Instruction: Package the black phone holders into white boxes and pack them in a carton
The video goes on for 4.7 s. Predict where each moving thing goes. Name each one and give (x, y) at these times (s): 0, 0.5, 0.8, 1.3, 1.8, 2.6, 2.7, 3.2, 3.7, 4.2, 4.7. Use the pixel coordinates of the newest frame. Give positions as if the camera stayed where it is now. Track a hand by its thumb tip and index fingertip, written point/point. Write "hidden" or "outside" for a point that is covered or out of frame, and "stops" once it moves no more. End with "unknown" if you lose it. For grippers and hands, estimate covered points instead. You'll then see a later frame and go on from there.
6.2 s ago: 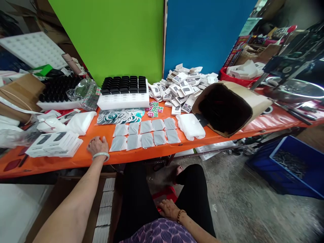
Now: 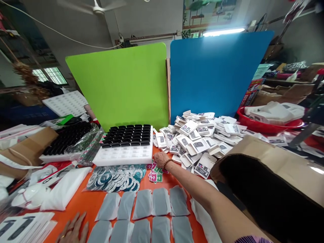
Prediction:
bunch of pink-green wipe packets: (153, 166) (157, 158) (162, 154) (123, 218) (130, 234) (142, 233) (143, 234) (149, 234) (151, 237) (146, 239) (145, 236)
pink-green wipe packet: hidden hidden hidden hidden hidden hidden hidden (170, 214) (179, 200) (180, 202) (180, 202)
right hand: (153, 163)/(154, 160) (156, 157)/(157, 154) (161, 158)/(162, 158) (124, 225)/(121, 222) outside/(124, 234) outside/(149, 230) outside/(150, 231) (166, 214)/(171, 205) (180, 198)/(178, 188) (154, 218)/(158, 222) (158, 213)/(158, 216)

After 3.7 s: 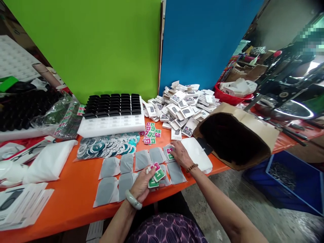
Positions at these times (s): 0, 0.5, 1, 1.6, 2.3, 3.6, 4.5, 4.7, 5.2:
bunch of pink-green wipe packets: (155, 175) (152, 177) (150, 176) (145, 176) hidden (116, 194) (106, 192) (99, 196) (93, 203)
pink-green wipe packet: hidden (158, 170) (157, 169) (156, 158) hidden (157, 160) stops
pink-green wipe packet: hidden hidden hidden hidden hidden hidden hidden (107, 188) (109, 171)
left hand: (159, 167)/(158, 165) (155, 165)/(154, 165) (152, 164)/(151, 167) (145, 166)/(143, 169) unknown
right hand: (173, 150)/(170, 145) (157, 163)/(159, 166) (158, 161)/(158, 163) (158, 152)/(157, 151) (146, 157)/(149, 159) (125, 164)/(126, 160) (109, 186)/(112, 181) (104, 185)/(108, 181) (108, 167)/(108, 168)

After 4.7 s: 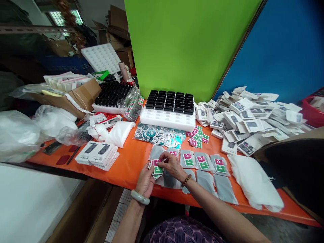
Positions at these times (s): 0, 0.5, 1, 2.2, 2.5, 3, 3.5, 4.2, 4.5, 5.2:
bunch of pink-green wipe packets: (156, 170) (149, 173) (151, 180) (169, 185) (170, 187) (170, 186) (161, 188) (176, 196) (179, 194) (194, 187)
pink-green wipe packet: (158, 167) (157, 154) stops
pink-green wipe packet: hidden hidden (153, 176) (154, 169) stops
pink-green wipe packet: hidden hidden hidden (171, 182) (171, 183) (171, 183) (174, 174) (170, 174) stops
pink-green wipe packet: hidden hidden hidden hidden hidden hidden hidden (177, 192) (190, 180) (187, 176)
left hand: (157, 163)/(156, 160) (151, 167)/(149, 164) (153, 172)/(152, 169) (170, 178)/(167, 173) (170, 179)/(166, 174) (170, 175)/(166, 175) (161, 177)/(157, 179) (177, 183)/(174, 185) (182, 181)/(177, 182) (195, 179)/(189, 179)
right hand: (158, 164)/(160, 162) (159, 150)/(160, 151) (153, 170)/(155, 169) (172, 173)/(174, 176) (174, 174)/(175, 175) (174, 177)/(175, 175) (178, 169)/(178, 169) (179, 184)/(179, 184) (191, 174)/(193, 176) (195, 180)/(195, 181)

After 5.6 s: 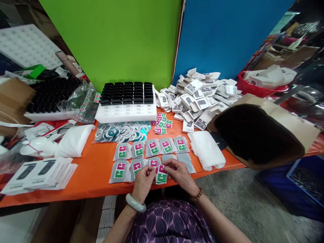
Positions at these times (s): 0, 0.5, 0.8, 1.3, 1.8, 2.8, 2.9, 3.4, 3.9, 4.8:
bunch of teal and white rings: hidden hidden hidden hidden hidden (135, 137) (133, 137) (133, 134) (140, 128) (152, 156)
left hand: (158, 168)/(156, 172) (168, 159)/(170, 162) (166, 159)/(168, 161) (143, 164)/(142, 163) (95, 200)/(95, 199) (126, 142)/(126, 142) (128, 142)/(127, 140) (128, 139)/(127, 137) (127, 137)/(126, 136) (147, 142)/(157, 146)
right hand: (164, 166)/(164, 166) (187, 156)/(186, 157) (188, 156)/(185, 155) (198, 161)/(196, 159) (170, 173)/(170, 172) (134, 138)/(138, 130) (134, 137)/(136, 131) (136, 133)/(135, 129) (143, 127)/(143, 124) (156, 154)/(152, 147)

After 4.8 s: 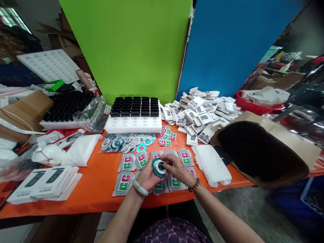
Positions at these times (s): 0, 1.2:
bunch of teal and white rings: (159, 167) (170, 170)
white-faced metal ring: (160, 166) (186, 154)
left hand: (154, 153)/(163, 158) (174, 165)/(173, 165)
right hand: (163, 165)/(159, 159) (189, 152)/(191, 153)

